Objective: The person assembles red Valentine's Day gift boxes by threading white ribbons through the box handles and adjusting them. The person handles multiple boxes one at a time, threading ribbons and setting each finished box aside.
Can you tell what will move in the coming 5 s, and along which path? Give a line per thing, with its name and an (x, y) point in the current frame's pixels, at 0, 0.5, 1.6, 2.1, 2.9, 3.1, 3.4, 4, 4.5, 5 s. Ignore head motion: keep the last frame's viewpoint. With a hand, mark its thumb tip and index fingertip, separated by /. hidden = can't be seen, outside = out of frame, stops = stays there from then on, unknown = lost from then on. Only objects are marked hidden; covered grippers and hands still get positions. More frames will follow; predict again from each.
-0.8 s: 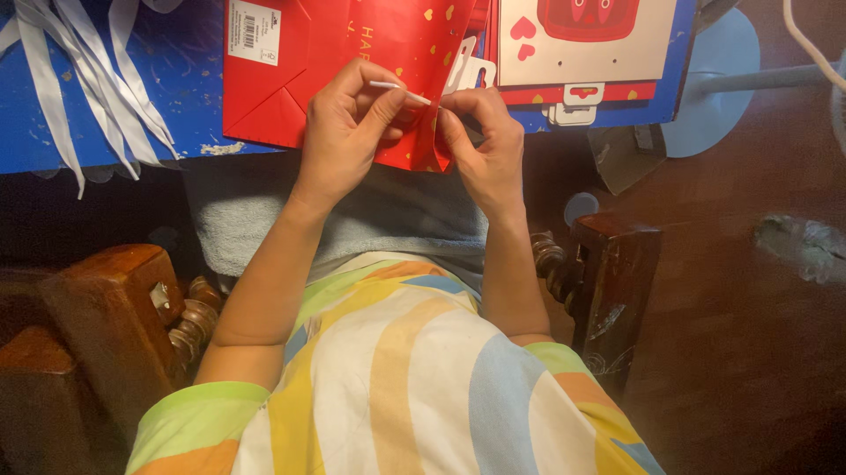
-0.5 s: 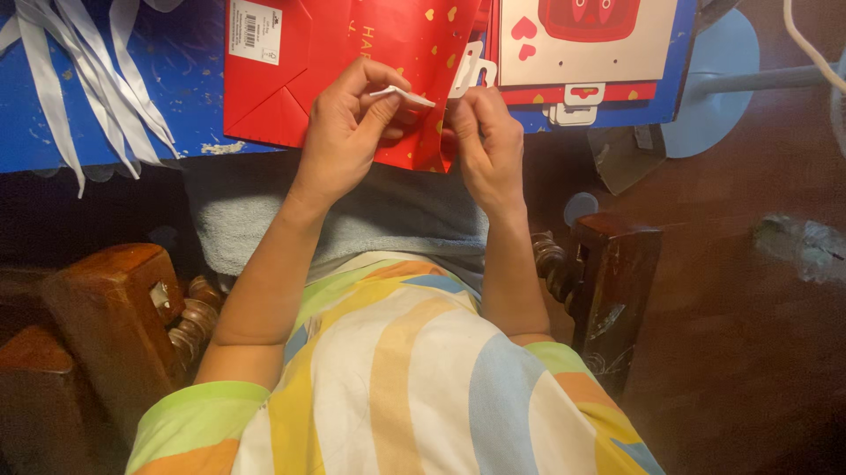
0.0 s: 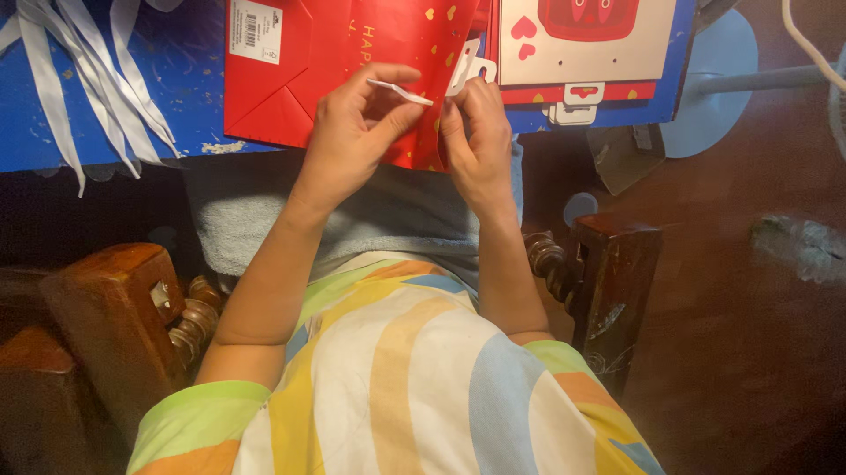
red gift bag with gold hearts: (360, 55) (360, 55) (362, 49) (361, 43) (342, 49) (343, 50) (342, 47) (345, 49) stops
white ribbon: (399, 91) (396, 85) (388, 84) (390, 73) (339, 80) (336, 80) (339, 77) (348, 98) (352, 92) (348, 84)
left hand: (415, 106)/(414, 83) (425, 87)/(408, 113) (405, 87)/(400, 89) (392, 73)/(387, 79) (330, 76)/(329, 78) (324, 74)/(323, 73) (329, 75)/(329, 73) (386, 118)/(379, 106) (379, 97)/(356, 100) (327, 68)/(322, 74)
right hand: (443, 101)/(441, 101) (437, 107)/(447, 115) (436, 106)/(442, 108) (471, 90)/(444, 88) (435, 99)/(411, 111) (420, 110)/(401, 122) (404, 111)/(384, 103) (413, 128)/(404, 102) (426, 122)/(428, 111) (424, 129)/(426, 127)

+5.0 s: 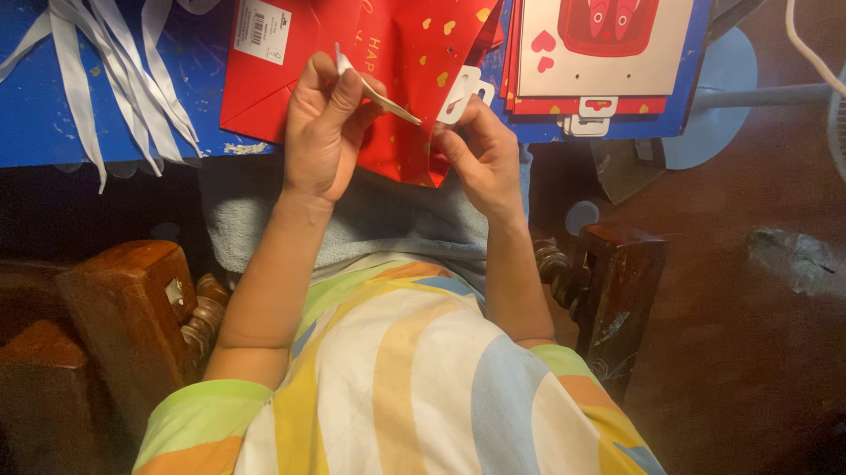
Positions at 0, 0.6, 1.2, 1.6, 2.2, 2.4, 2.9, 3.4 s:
white ribbon: (368, 90) (363, 75) (364, 86) (349, 76) (353, 79) (336, 83) (290, 72) (277, 144)
left hand: (348, 74)/(342, 79) (343, 83)/(357, 59) (404, 110)/(404, 95) (355, 84)/(363, 71) (398, 108)/(411, 98) (368, 93)/(389, 81) (271, 55)/(293, 26) (225, 136)/(236, 115)
right hand: (439, 136)/(441, 134) (450, 132)/(442, 106) (457, 126)/(460, 97) (461, 119)/(460, 92) (442, 136)/(446, 90) (447, 133)/(451, 86) stops

